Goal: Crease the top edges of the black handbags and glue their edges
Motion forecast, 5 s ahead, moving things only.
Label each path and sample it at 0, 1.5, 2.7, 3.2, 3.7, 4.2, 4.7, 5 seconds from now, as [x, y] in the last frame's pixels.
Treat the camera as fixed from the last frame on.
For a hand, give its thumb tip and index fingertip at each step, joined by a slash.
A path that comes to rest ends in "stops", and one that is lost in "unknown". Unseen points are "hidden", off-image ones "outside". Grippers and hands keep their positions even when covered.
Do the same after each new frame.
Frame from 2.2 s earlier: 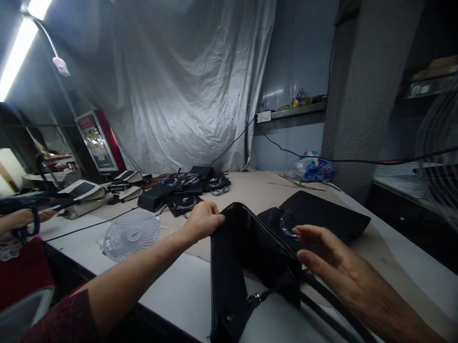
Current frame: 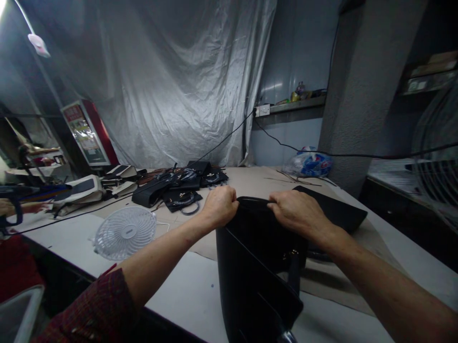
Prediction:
black handbag with handles: [258, 265] [288, 277] [287, 278] [290, 279] [290, 280] [286, 271] [266, 252] [267, 250]
left hand: [236, 203]/[235, 206] [244, 219]/[247, 212] [242, 219]/[240, 217] [242, 220]/[239, 216] [245, 220]/[240, 217] [246, 209]/[246, 207] [249, 204]/[248, 205] [253, 205]/[252, 204]
right hand: [269, 205]/[272, 209] [265, 214]/[263, 212] [257, 213]/[255, 218] [262, 213]/[265, 215] [261, 213]/[253, 208] [258, 207]/[257, 211] [266, 200]/[266, 204] [262, 200]/[263, 203]

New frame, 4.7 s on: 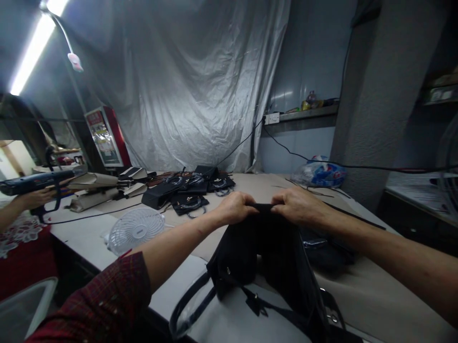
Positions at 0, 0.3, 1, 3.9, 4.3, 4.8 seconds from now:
black handbag with handles: [273, 262] [275, 261] [284, 266] [319, 299] [314, 301] [317, 303]
left hand: [257, 212]/[256, 213] [261, 213]/[260, 212] [264, 212]/[264, 213] [249, 251]/[247, 240] [246, 236]/[248, 242] [248, 237]/[252, 249]
right hand: [274, 209]/[275, 213] [271, 208]/[271, 212] [270, 207]/[270, 210] [331, 231]/[323, 227] [269, 240]/[276, 247] [273, 228]/[274, 229]

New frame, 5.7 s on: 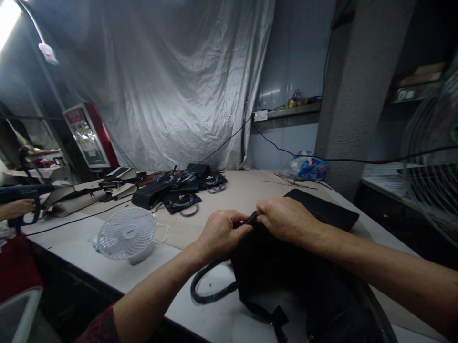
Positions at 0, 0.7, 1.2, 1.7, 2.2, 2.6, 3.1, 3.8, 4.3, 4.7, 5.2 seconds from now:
black handbag with handles: [301, 279] [300, 278] [298, 272] [297, 271] [296, 270] [298, 270] [296, 270] [299, 270] [301, 268] [308, 273] [305, 271]
left hand: [249, 228]/[254, 226] [251, 225]/[251, 223] [255, 223]/[263, 217] [256, 223]/[263, 217] [269, 213]/[267, 213] [269, 214]/[270, 212] [269, 215]/[274, 211] [271, 216]/[276, 212] [281, 210]/[279, 211] [275, 215]/[278, 212] [276, 215]/[281, 214]
right hand: [261, 216]/[262, 219] [262, 214]/[262, 217] [277, 209]/[276, 208] [275, 208]/[275, 210] [279, 206]/[275, 207] [288, 202]/[286, 205] [285, 202]/[286, 205] [287, 203]/[285, 207] [288, 204]/[283, 207] stops

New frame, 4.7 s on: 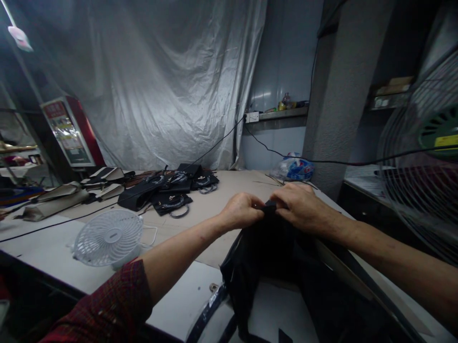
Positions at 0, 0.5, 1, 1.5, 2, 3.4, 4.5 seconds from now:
black handbag with handles: [293, 272] [290, 270] [271, 256] [261, 256] [261, 257] [248, 255] [241, 256]
left hand: [263, 215]/[266, 212] [264, 215]/[269, 213] [229, 206]/[228, 208] [235, 221]/[251, 207] [245, 209]/[244, 212] [246, 204]/[244, 207] [243, 209]/[243, 211]
right hand: [280, 207]/[272, 205] [278, 206]/[271, 204] [299, 208]/[296, 203] [297, 220]/[297, 207] [292, 215]/[289, 213] [289, 216]/[284, 212] [272, 210]/[269, 214]

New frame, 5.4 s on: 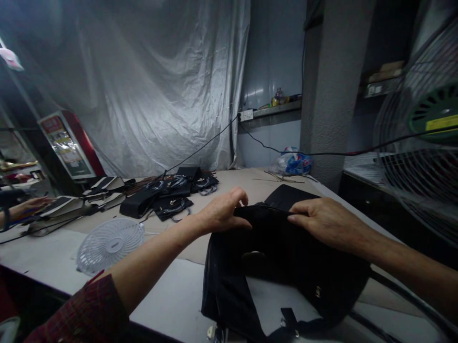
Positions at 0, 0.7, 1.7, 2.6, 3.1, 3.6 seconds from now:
left hand: [251, 228]/[247, 206] [251, 211]/[248, 211] [252, 211]/[245, 213] [242, 224]/[244, 217] [247, 215]/[246, 217] [248, 212]/[246, 215]
right hand: [290, 216]/[291, 225] [289, 217]/[290, 226] [268, 213]/[273, 221] [266, 214]/[276, 221] [262, 212]/[263, 218] [257, 209]/[263, 213]

